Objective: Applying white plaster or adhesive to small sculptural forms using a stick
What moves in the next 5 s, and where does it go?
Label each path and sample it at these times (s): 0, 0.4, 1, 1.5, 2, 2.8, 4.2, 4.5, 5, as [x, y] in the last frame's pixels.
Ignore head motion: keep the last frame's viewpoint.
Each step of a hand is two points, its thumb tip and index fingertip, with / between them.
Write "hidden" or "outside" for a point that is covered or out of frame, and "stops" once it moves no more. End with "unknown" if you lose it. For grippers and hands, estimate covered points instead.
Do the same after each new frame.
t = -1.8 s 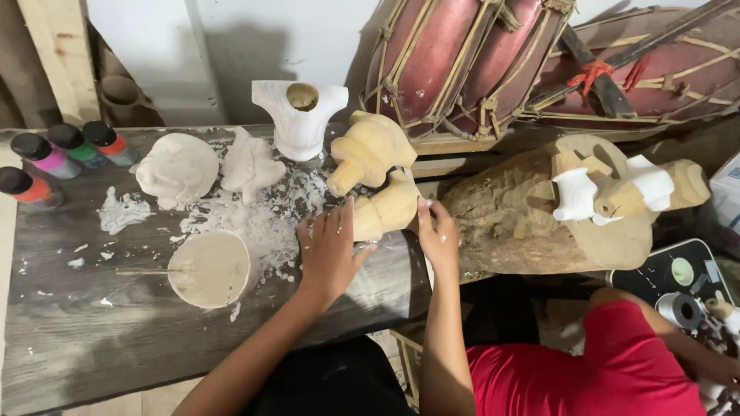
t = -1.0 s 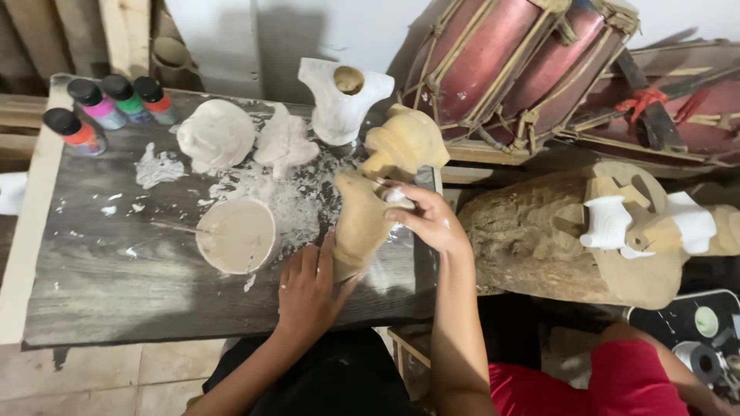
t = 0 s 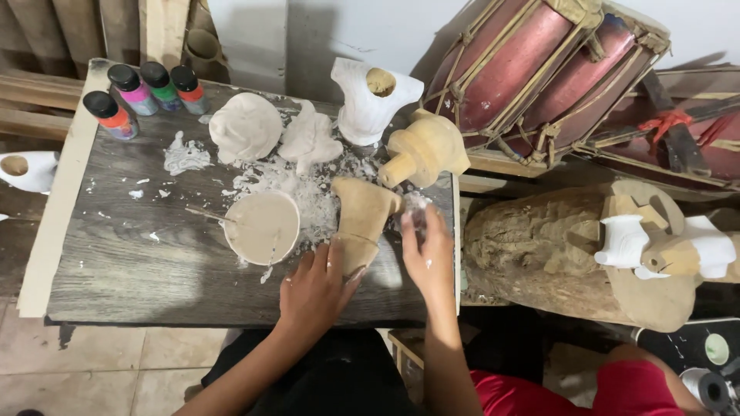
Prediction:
flat carved wooden puppet torso: [361, 220] [359, 222] [333, 222] [323, 223] stops
plaster-coated white applicator stick: [414, 206] [402, 201] [356, 198] [352, 207] [317, 216] [259, 211] [383, 200] [384, 213] [382, 205]
left hand: [359, 276]/[336, 241] [344, 264]/[343, 262] [277, 224]/[279, 219] [237, 210]/[247, 199] [187, 183]/[204, 178] [186, 186]/[203, 180] [240, 206]/[249, 200] [244, 202]/[256, 193] [289, 236]/[298, 228]
right hand: [405, 215]/[408, 210] [370, 225]/[390, 197] [340, 217]/[350, 184] [341, 233]/[348, 202] [254, 275]/[263, 256] [270, 217]/[270, 225] [418, 197]/[406, 199] [422, 214]/[412, 215] [417, 210]/[409, 207]

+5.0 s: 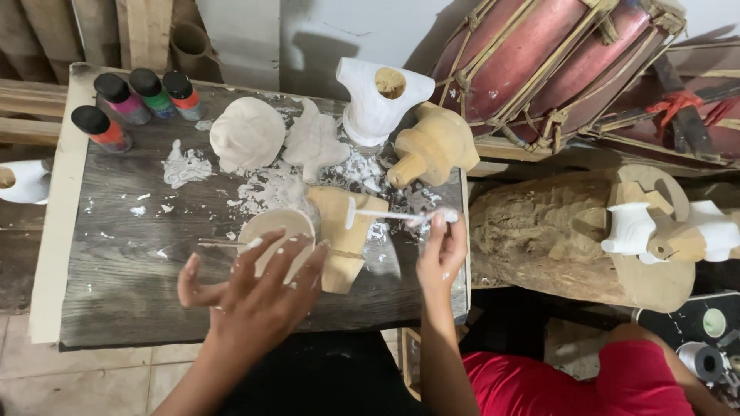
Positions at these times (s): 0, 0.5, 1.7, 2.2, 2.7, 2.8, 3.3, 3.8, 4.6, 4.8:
plaster-coated white applicator stick: [401, 215] [394, 201] [395, 226] [386, 225] [383, 249] [396, 249] [287, 233] [301, 236] [399, 238] [400, 220]
white plaster cup with stirrer: [279, 232] [279, 232] [279, 232] [276, 244] [270, 240] [271, 238] [268, 241] [275, 241] [273, 214] [272, 215]
left hand: [314, 261]/[324, 252] [327, 267]/[331, 250] [296, 290]/[216, 225] [295, 287]/[253, 220] [288, 290]/[262, 211] [286, 292]/[264, 211] [292, 280]/[218, 189] [289, 278]/[276, 216] [298, 258]/[260, 182] [301, 254]/[231, 179]
right hand: [438, 220]/[428, 216] [429, 205]/[420, 203] [434, 230]/[422, 237] [415, 238]/[409, 240] [417, 261]/[410, 259] [437, 262]/[424, 257] [287, 236]/[288, 245] [330, 241]/[316, 243] [440, 242]/[427, 241] [440, 226]/[425, 225]

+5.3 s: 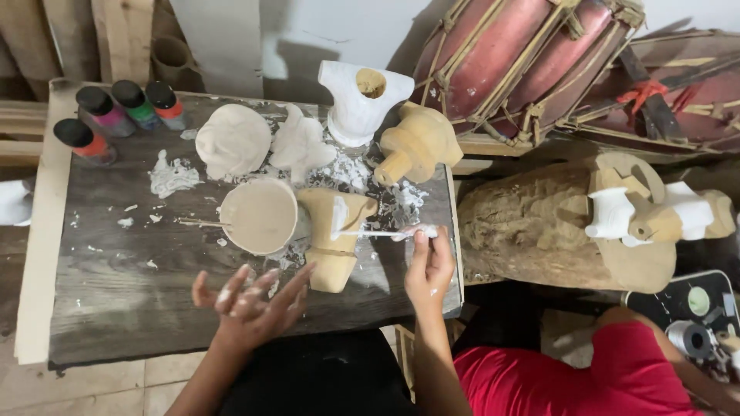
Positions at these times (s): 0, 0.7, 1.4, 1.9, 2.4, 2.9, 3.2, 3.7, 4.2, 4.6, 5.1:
plaster-coated white applicator stick: [385, 233] [381, 236] [388, 237] [373, 247] [383, 250] [390, 247] [385, 250] [394, 222] [392, 216] [384, 249] [389, 221]
left hand: [307, 283]/[310, 270] [326, 270]/[312, 252] [326, 271]/[312, 253] [320, 278]/[313, 255] [325, 279]/[311, 255] [326, 276]/[310, 253] [324, 277]/[310, 254] [318, 273]/[311, 253] [320, 274]/[308, 252] stops
right hand: [423, 233]/[407, 234] [416, 235]/[398, 237] [425, 234]/[405, 235] [406, 241]/[391, 247] [425, 243]/[407, 250] [428, 244]/[411, 248] [429, 244]/[413, 250] [433, 222]/[418, 223] [431, 219]/[415, 217] [427, 245]/[409, 251] [425, 221]/[411, 221]

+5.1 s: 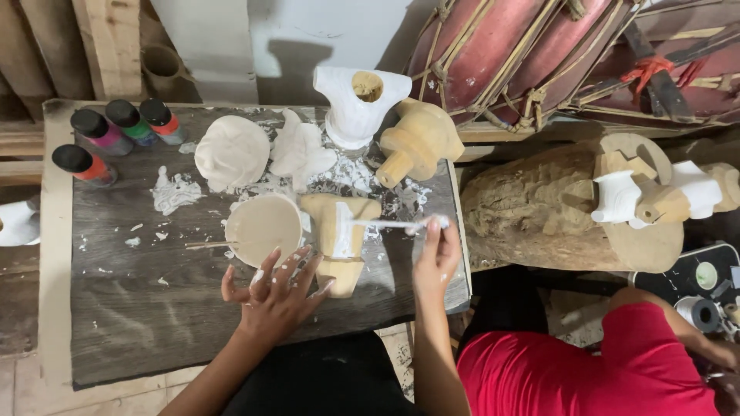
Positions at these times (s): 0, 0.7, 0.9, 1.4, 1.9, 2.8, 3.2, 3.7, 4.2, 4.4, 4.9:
plaster-coated white applicator stick: [395, 224] [379, 220] [370, 247] [364, 232] [264, 218] [385, 225] [377, 247] [375, 254] [373, 254] [389, 225] [377, 204]
left hand: [333, 283]/[316, 256] [330, 284]/[317, 259] [330, 285]/[315, 261] [309, 287]/[304, 278] [269, 296]/[256, 265] [288, 279]/[298, 269] [301, 281]/[318, 273] [308, 281]/[322, 273] [311, 282]/[322, 272] stops
right hand: [432, 223]/[418, 223] [412, 220]/[398, 227] [403, 244]/[392, 247] [408, 235]/[392, 237] [268, 220]/[275, 233] [427, 221]/[413, 221] [409, 240]/[400, 245] [407, 250]/[394, 254] [401, 250]/[394, 256] [416, 226]/[404, 228] [409, 202]/[401, 206]

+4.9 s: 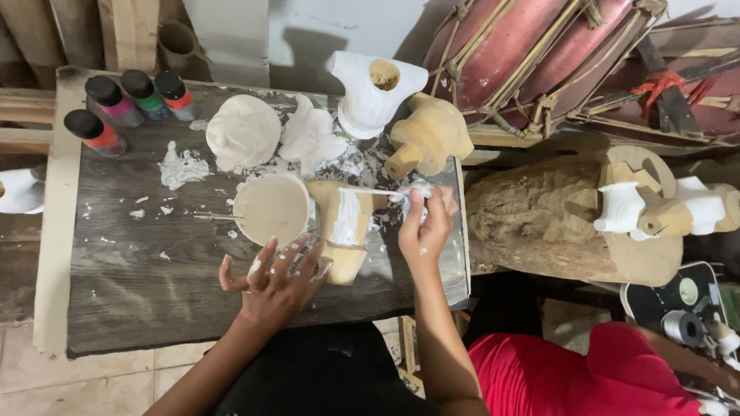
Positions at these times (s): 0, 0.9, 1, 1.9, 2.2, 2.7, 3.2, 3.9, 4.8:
plaster-coated white applicator stick: [385, 192] [384, 207] [376, 200] [381, 217] [386, 239] [391, 230] [379, 221] [379, 243] [406, 204]
right hand: [418, 192]/[409, 196] [401, 204]/[394, 210] [400, 199]/[391, 208] [403, 222]/[392, 224] [424, 235]/[406, 239] [423, 228]/[405, 235] [402, 220]/[395, 223] [417, 239]/[405, 245] [446, 204]/[433, 208]

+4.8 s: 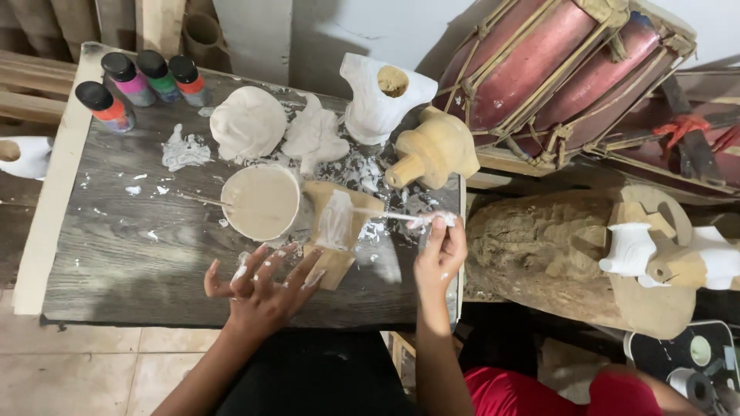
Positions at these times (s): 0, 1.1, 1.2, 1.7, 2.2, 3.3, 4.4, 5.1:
plaster-coated white applicator stick: [401, 216] [400, 224] [372, 215] [269, 199] [293, 206] [399, 229] [387, 245] [374, 251]
white plaster cup with stirrer: [260, 202] [260, 202] [260, 202] [256, 205] [280, 225] [267, 200] stops
left hand: [307, 268]/[308, 254] [286, 248]/[213, 246] [276, 243]/[189, 237] [283, 240]/[192, 201] [300, 257]/[264, 218] [279, 240]/[190, 215] [318, 293]/[321, 271] [315, 289]/[316, 266]
right hand: [442, 221]/[428, 224] [443, 228]/[423, 227] [423, 219]/[399, 218] [267, 202]/[273, 207] [290, 219]/[293, 222] [441, 233]/[428, 236] [423, 243]/[407, 241] [410, 253]/[396, 256]

